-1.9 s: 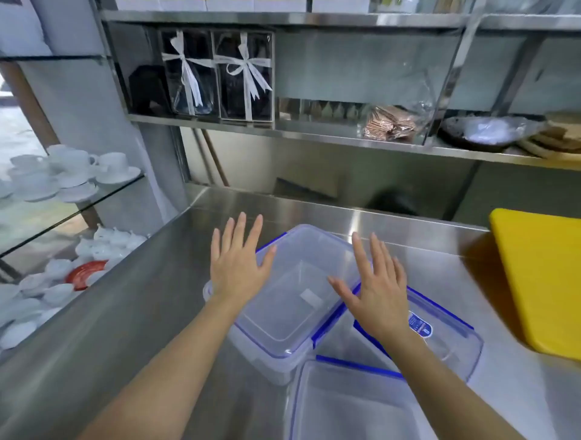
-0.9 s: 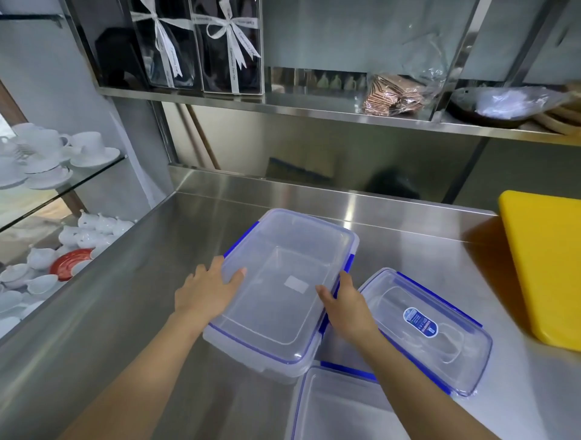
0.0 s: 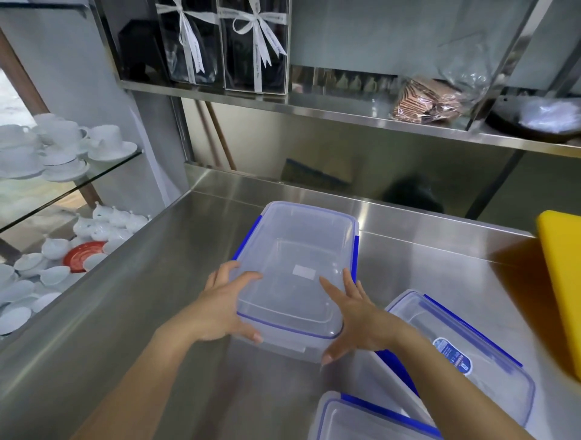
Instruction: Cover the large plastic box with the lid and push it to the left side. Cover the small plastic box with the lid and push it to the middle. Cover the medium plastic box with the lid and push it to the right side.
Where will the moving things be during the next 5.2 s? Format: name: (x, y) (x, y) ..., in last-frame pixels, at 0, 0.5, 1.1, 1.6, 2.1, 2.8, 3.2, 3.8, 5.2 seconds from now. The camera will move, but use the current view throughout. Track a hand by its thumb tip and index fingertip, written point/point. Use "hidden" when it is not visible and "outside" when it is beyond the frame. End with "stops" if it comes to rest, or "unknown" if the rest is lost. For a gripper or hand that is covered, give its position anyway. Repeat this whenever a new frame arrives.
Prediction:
large clear plastic box with blue-clipped lid: (298, 274) (299, 243) (293, 242) stops
small clear lidded box with blue label: (456, 367) (456, 367) (439, 364) (430, 353) (413, 346) (406, 317) (396, 270) (396, 252) (397, 253)
medium clear plastic box with blue-clipped lid: (372, 425) (372, 425) (372, 425) (372, 425) (372, 425) (372, 425) (372, 425) (372, 425) (417, 418)
left hand: (264, 339)/(267, 271) (275, 281)/(281, 250) (392, 343)/(375, 346) (403, 333)/(392, 333) (425, 399)/(399, 297) (396, 359)/(394, 311) (387, 303)/(381, 277) (396, 307)/(383, 261) (386, 369)/(363, 355)
right hand: (319, 356)/(320, 273) (324, 297)/(331, 248) (406, 310)/(419, 279) (430, 323)/(448, 304) (414, 350)/(433, 296) (429, 379)/(423, 305) (421, 310)/(425, 291) (402, 303)/(426, 267) (452, 385)/(474, 398)

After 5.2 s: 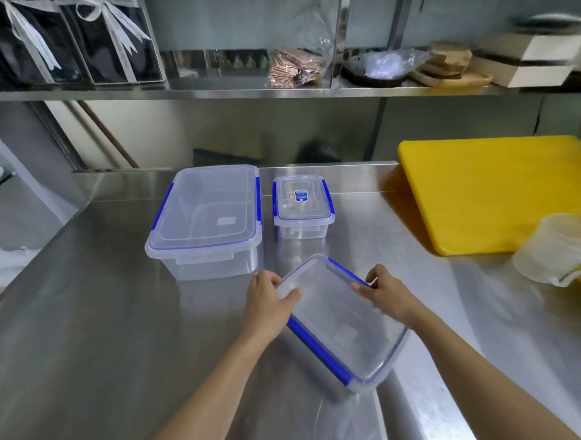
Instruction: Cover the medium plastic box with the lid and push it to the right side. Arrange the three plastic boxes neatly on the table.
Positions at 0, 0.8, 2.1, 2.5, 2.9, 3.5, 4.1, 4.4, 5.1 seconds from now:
large clear plastic box with blue-clipped lid: (207, 219) (207, 219) (207, 219) (207, 219) (207, 219) (207, 219) (187, 216) (181, 216) (178, 211)
medium clear plastic box with blue-clipped lid: (343, 322) (367, 277) (376, 201) (387, 200) (394, 203) stops
left hand: (299, 287)/(280, 283) (369, 319)/(349, 290) (376, 239)/(370, 205) (389, 241)/(383, 205) (336, 197)/(322, 180) (172, 221)/(136, 215) (140, 234)/(132, 231) (133, 235)/(124, 232) (292, 211)/(274, 192)
right hand: (351, 282)/(367, 286) (383, 275)/(391, 270) (396, 211)/(394, 201) (409, 210)/(408, 202) (371, 202)/(375, 193) (247, 221)/(257, 209) (200, 233)/(224, 215) (195, 234)/(221, 217) (310, 213)/(321, 199)

